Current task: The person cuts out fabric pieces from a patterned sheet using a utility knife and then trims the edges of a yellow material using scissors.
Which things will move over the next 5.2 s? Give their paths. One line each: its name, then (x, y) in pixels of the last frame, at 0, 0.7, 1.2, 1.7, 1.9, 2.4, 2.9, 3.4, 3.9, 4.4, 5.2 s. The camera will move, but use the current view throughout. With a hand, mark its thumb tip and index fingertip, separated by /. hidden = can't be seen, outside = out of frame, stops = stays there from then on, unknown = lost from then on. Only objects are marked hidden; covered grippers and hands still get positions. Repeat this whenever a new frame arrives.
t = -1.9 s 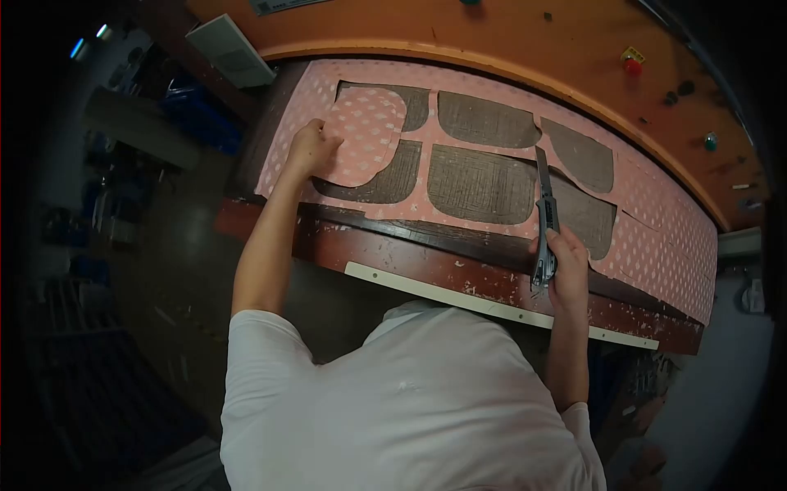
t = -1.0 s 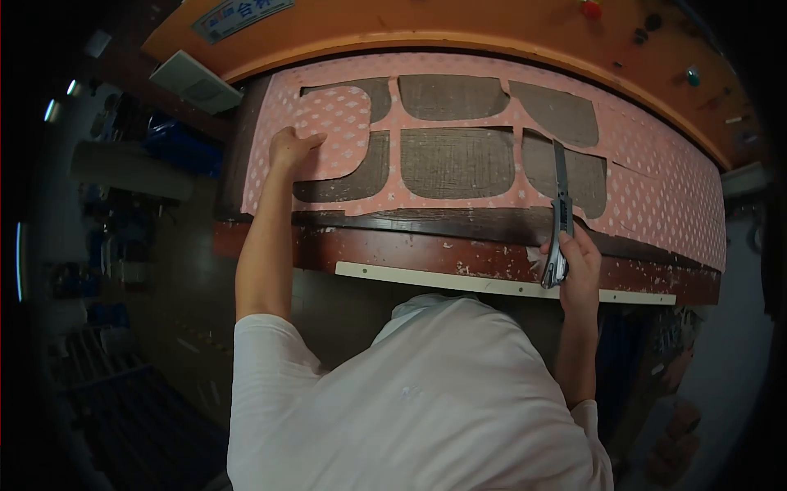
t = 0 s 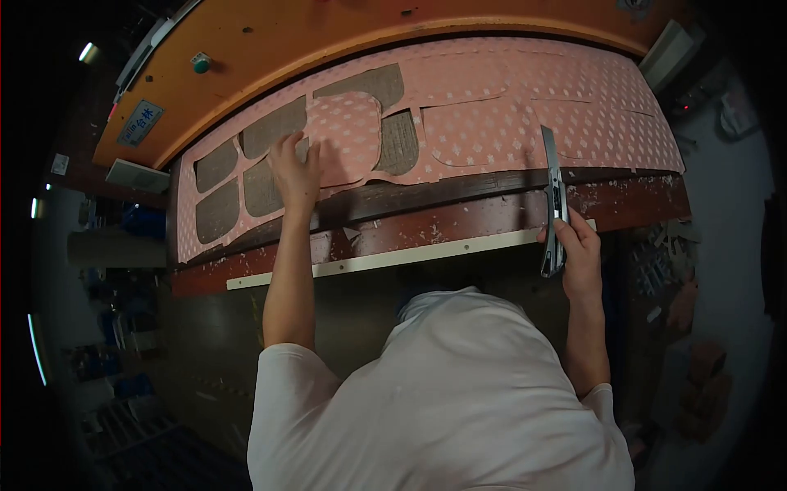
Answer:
utility knife: (556, 203) (614, 199) (599, 129) (552, 73) (550, 66) (573, 90) (572, 102) (564, 141) (561, 187) (548, 195) (538, 201)
stack of pink patterned fabric pieces: (344, 137) (344, 118) stops
pink patterned fabric piece: (470, 131) (470, 131) (493, 125) (497, 125) (501, 124) (501, 115) (501, 115) (498, 115) (492, 109) (491, 116) (490, 115)
left hand: (319, 147)/(300, 133) (476, 121)/(459, 102) (482, 104)/(474, 95) (488, 101)/(479, 95) (490, 100)/(481, 93) (495, 89)/(484, 87) (492, 94)/(487, 87) (485, 90)/(482, 81) (482, 81)/(477, 73) (488, 91)/(484, 82) (488, 89)/(483, 80)
right hand: (558, 220)/(547, 206) (614, 219)/(604, 206) (608, 155)/(600, 140) (569, 76)/(559, 69) (561, 73)/(562, 68) (599, 98)/(584, 92) (592, 117)/(589, 109) (580, 157)/(578, 151) (566, 192)/(560, 177) (554, 207)/(547, 187) (547, 214)/(536, 196)

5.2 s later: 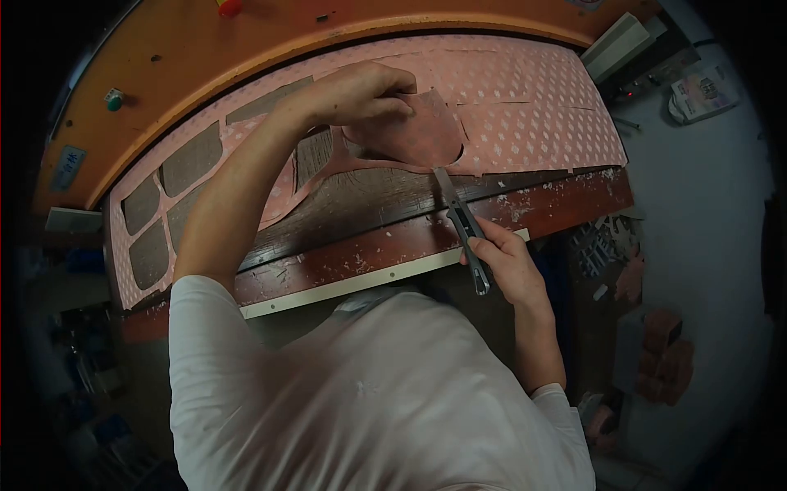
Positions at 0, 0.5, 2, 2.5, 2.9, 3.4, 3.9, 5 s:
utility knife: (462, 227) (436, 236) (356, 212) (435, 214) (467, 171) (482, 177) (485, 181) (474, 65)
pink patterned fabric piece: (409, 130) (417, 133) (385, 133) (255, 164) (258, 170) (272, 166) stops
pink patterned fabric piece: (379, 83) (379, 83) (379, 83) (379, 83) (379, 83) (379, 83) (379, 83) (388, 64)
left hand: (404, 110)/(399, 100) (400, 116)/(398, 102) (416, 106)/(421, 86) (238, 157)/(231, 149) (240, 174)/(224, 162) (316, 144)/(313, 138) (364, 80)/(351, 65) (385, 46)/(375, 35)
right hand: (472, 242)/(460, 220) (440, 242)/(431, 227) (361, 241)/(371, 209) (427, 235)/(444, 209) (458, 206)/(472, 191) (476, 211)/(485, 194) (474, 215)/(484, 197) (487, 83)/(484, 74)

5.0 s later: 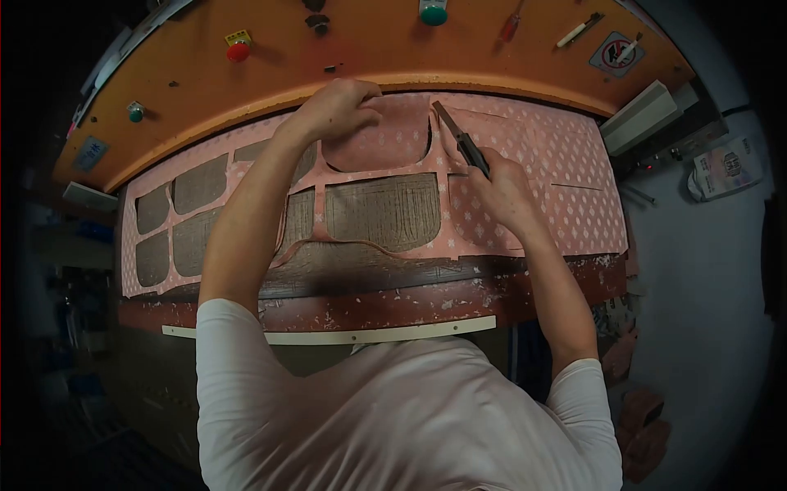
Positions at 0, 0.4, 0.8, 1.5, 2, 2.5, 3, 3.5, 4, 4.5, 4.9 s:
utility knife: (466, 145) (454, 158) (454, 199) (424, 207) (402, 215) (397, 215) (383, 220) (368, 217) (353, 228) (325, 255) (388, 241)
pink patterned fabric piece: (379, 135) (389, 131) (396, 129) (381, 133) (378, 129) (370, 129) (367, 130) (359, 123) (352, 124) (320, 111) (261, 210)
left hand: (376, 117)/(370, 102) (390, 119)/(381, 106) (375, 124)/(368, 112) (359, 133)/(363, 117) (349, 128)/(355, 111) (341, 128)/(348, 113) (337, 125)/(346, 111) (330, 120)/(337, 105) (323, 114)/(330, 100) (285, 101)/(286, 87) (233, 229)/(222, 225)
right hand: (475, 168)/(477, 154) (467, 174)/(468, 172) (457, 198)/(448, 204) (423, 205)/(417, 211) (401, 212)/(394, 217) (397, 210)/(391, 218) (382, 216)/(378, 223) (366, 219)/(365, 223) (352, 229)/(350, 233) (329, 269)/(327, 272) (391, 253)/(385, 247)

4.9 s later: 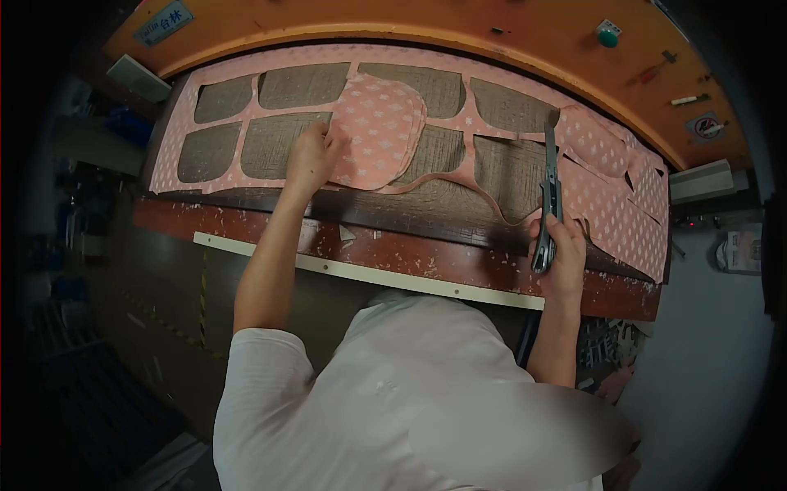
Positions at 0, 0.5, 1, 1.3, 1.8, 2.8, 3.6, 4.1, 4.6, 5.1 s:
utility knife: (550, 203) (603, 219) (673, 249) (676, 243) (675, 240) (666, 227) (672, 237) (667, 240) (669, 250) (663, 260)
pink patterned fabric piece: (375, 131) (378, 129) (399, 130) stops
pink patterned fabric piece: (588, 203) (588, 203) (588, 203) (588, 203) (598, 220) (604, 225) (619, 224) stops
pink patterned fabric sheet with cutouts: (449, 125) (449, 125) (514, 129) (514, 123) (527, 145) (616, 177) stops
left hand: (348, 138)/(329, 131) (349, 127)/(334, 109) (593, 209)/(592, 194) (590, 200)/(596, 173) (609, 216)/(609, 198) (630, 217)/(625, 210) (643, 216)/(641, 210) (646, 220)/(643, 210) stops
right hand: (551, 214)/(541, 208) (600, 235)/(593, 219) (665, 254)/(662, 249) (670, 247)/(667, 243) (671, 246)/(669, 240) (673, 246)/(672, 232) (678, 250)/(671, 248) (675, 252)/(671, 252) (676, 263)/(670, 261) (670, 274)/(664, 269)

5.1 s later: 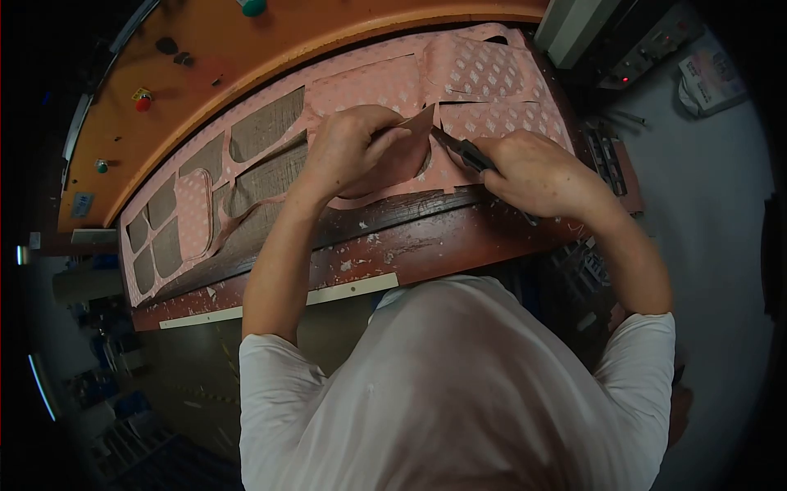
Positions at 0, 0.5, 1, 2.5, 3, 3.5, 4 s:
utility knife: (475, 157) (466, 185) (451, 205) (364, 256) (431, 228) (416, 254) (402, 247)
pink patterned fabric piece: (396, 157) (383, 161) (364, 168) (363, 139) (348, 159) (338, 185) (308, 205)
left hand: (401, 135)/(393, 125) (389, 150)/(386, 136) (356, 163)/(357, 142) (376, 122)/(385, 101) (321, 174)/(333, 151) (302, 207)/(314, 190) (291, 249)/(282, 239)
right hand: (496, 172)/(497, 167) (481, 205)/(479, 198) (458, 232)/(464, 208) (370, 291)/(379, 256) (438, 237)/(427, 215) (421, 261)/(405, 241) (403, 257)/(393, 223)

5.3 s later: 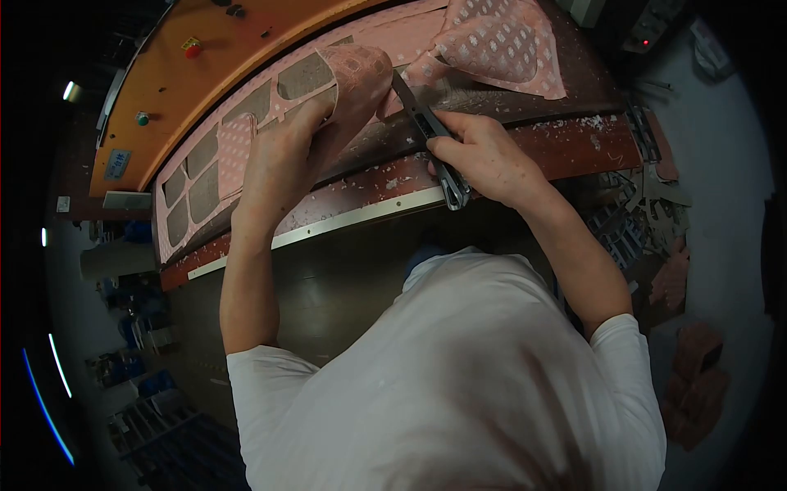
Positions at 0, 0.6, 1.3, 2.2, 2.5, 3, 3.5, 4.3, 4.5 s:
utility knife: (430, 135) (423, 144) (455, 112) (447, 151) (447, 163) (420, 207) (406, 210) (510, 126) (536, 66)
pink patterned fabric piece: (350, 96) (355, 95) (316, 100) (345, 137) (285, 151) (280, 190) (242, 188) (225, 158) (214, 157)
left hand: (332, 129)/(328, 114) (327, 131)/(325, 113) (293, 112)/(284, 99) (337, 156)/(329, 138) (275, 159)/(270, 147) (273, 194)/(270, 183) (247, 186)/(235, 160) (217, 153)/(207, 144) (273, 115)/(270, 106)
right hand: (435, 142)/(426, 139) (427, 148)/(424, 144) (465, 131)/(458, 99) (468, 167)/(453, 140) (466, 183)/(454, 148) (426, 230)/(428, 197) (410, 241)/(414, 209) (495, 148)/(500, 137) (525, 81)/(522, 74)

